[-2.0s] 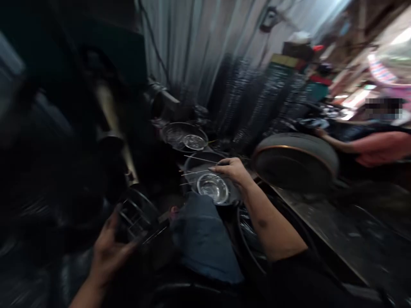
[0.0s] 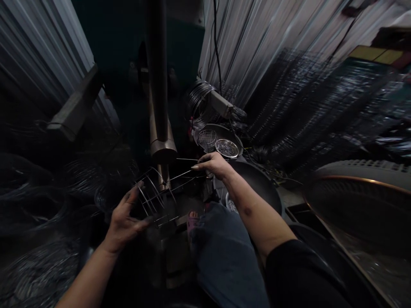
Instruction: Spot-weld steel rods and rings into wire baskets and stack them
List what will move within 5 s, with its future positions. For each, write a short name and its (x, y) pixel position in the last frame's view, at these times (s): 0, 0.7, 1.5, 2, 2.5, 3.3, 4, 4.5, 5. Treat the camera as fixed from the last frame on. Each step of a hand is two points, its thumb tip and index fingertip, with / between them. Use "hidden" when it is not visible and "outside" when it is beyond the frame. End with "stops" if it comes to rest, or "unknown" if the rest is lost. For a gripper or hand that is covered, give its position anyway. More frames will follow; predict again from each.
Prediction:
U-shaped steel rod: (184, 169) (184, 168) (189, 176) (182, 175) (183, 174) (183, 168) stops
right hand: (192, 168)/(197, 167) (192, 167)/(198, 166) (213, 171)/(219, 169) (196, 172)/(201, 170) (196, 170)/(201, 169) (195, 166)/(199, 164) stops

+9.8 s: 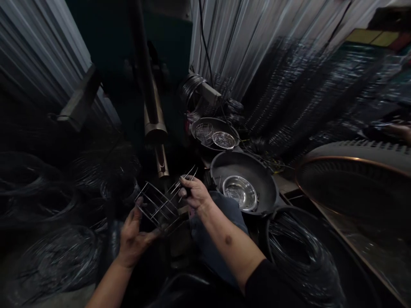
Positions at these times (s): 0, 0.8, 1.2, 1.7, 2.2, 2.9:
round wire basket: (157, 205) (155, 190) (153, 183) (154, 180) (155, 180) (151, 182)
U-shaped steel rod: (184, 181) (178, 167) (177, 160) (178, 158) (178, 158) (174, 153)
left hand: (160, 223)/(147, 200) (160, 206)/(142, 182) (160, 199)/(142, 176) (161, 195)/(142, 171) (164, 196)/(145, 171) (161, 194)/(140, 173)
right hand: (179, 177)/(182, 180) (170, 163)/(176, 168) (169, 156)/(174, 161) (170, 152)/(175, 157) (170, 151)/(175, 157) (167, 158)/(173, 159)

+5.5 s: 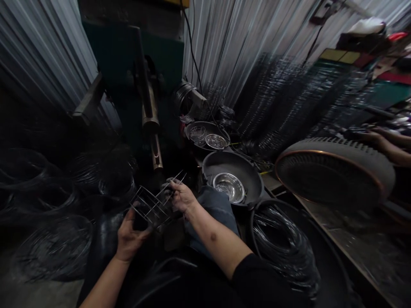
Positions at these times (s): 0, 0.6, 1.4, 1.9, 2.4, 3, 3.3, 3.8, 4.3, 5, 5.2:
round wire basket: (152, 208) (150, 206) (151, 168) (151, 168) (151, 169) (152, 225) (150, 229) (153, 223) (165, 215) (163, 236) (166, 237)
U-shaped steel rod: (175, 183) (171, 180) (173, 150) (172, 150) (173, 151) (154, 201) (152, 197) (152, 178) (155, 177) (162, 204) (162, 204)
left hand: (152, 222)/(138, 202) (150, 221)/(136, 200) (157, 182)/(141, 163) (157, 181)/(143, 165) (156, 184)/(141, 165) (141, 196)/(138, 173) (140, 204)/(140, 194) (139, 187)/(143, 178) (144, 189)/(143, 185) (153, 192)/(156, 190) (157, 201)/(159, 195)
right hand: (169, 183)/(170, 181) (166, 176)/(168, 177) (169, 142)/(172, 144) (169, 143)/(172, 145) (168, 145)/(172, 147) (169, 239)/(166, 232) (172, 216)/(166, 201) (162, 179)/(160, 177) (169, 181)/(169, 173) (163, 214)/(164, 210) (167, 220)/(165, 215)

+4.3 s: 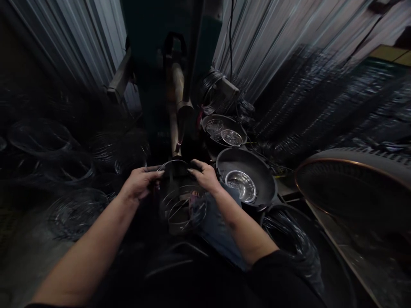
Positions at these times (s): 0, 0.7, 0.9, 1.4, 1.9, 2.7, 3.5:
round wire basket: (182, 201) (179, 220) (181, 222) (177, 223) (176, 221) (181, 219) (184, 222)
U-shaped steel rod: (176, 163) (179, 191) (180, 190) (177, 196) (178, 196) (187, 218) (183, 210)
left hand: (166, 173)/(164, 170) (171, 178)/(175, 176) (174, 187)/(177, 182) (170, 194)/(174, 192) (173, 194)/(172, 187) (184, 253)/(187, 249) (187, 243)/(188, 232)
right hand: (188, 169)/(188, 162) (182, 200)/(181, 197) (185, 207)/(182, 201) (183, 226)/(181, 218) (186, 215)/(184, 207) (191, 261)/(183, 248) (187, 233)/(185, 226)

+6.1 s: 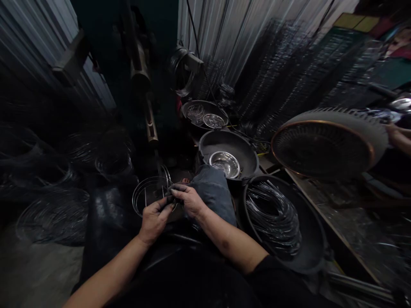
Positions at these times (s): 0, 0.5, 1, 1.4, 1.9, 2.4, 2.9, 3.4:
round wire basket: (153, 196) (153, 193) (151, 197) (147, 199) (150, 209) (156, 215) (160, 211) (156, 209)
U-shaped steel rod: (166, 182) (167, 187) (163, 203) (158, 210) (161, 207) (166, 186) (159, 171) (155, 173)
left hand: (173, 204)/(173, 197) (174, 219)/(177, 219) (145, 199)/(141, 190) (140, 196)/(145, 195) (143, 198)/(140, 188) (153, 192)/(159, 179) (147, 182)/(149, 172) (98, 162)/(111, 160)
right hand: (172, 191)/(170, 189) (169, 205)/(169, 202) (172, 232)/(172, 231) (169, 241)/(169, 240) (169, 228)/(168, 225) (176, 188)/(171, 186) (175, 172)/(164, 168) (179, 169)/(171, 168)

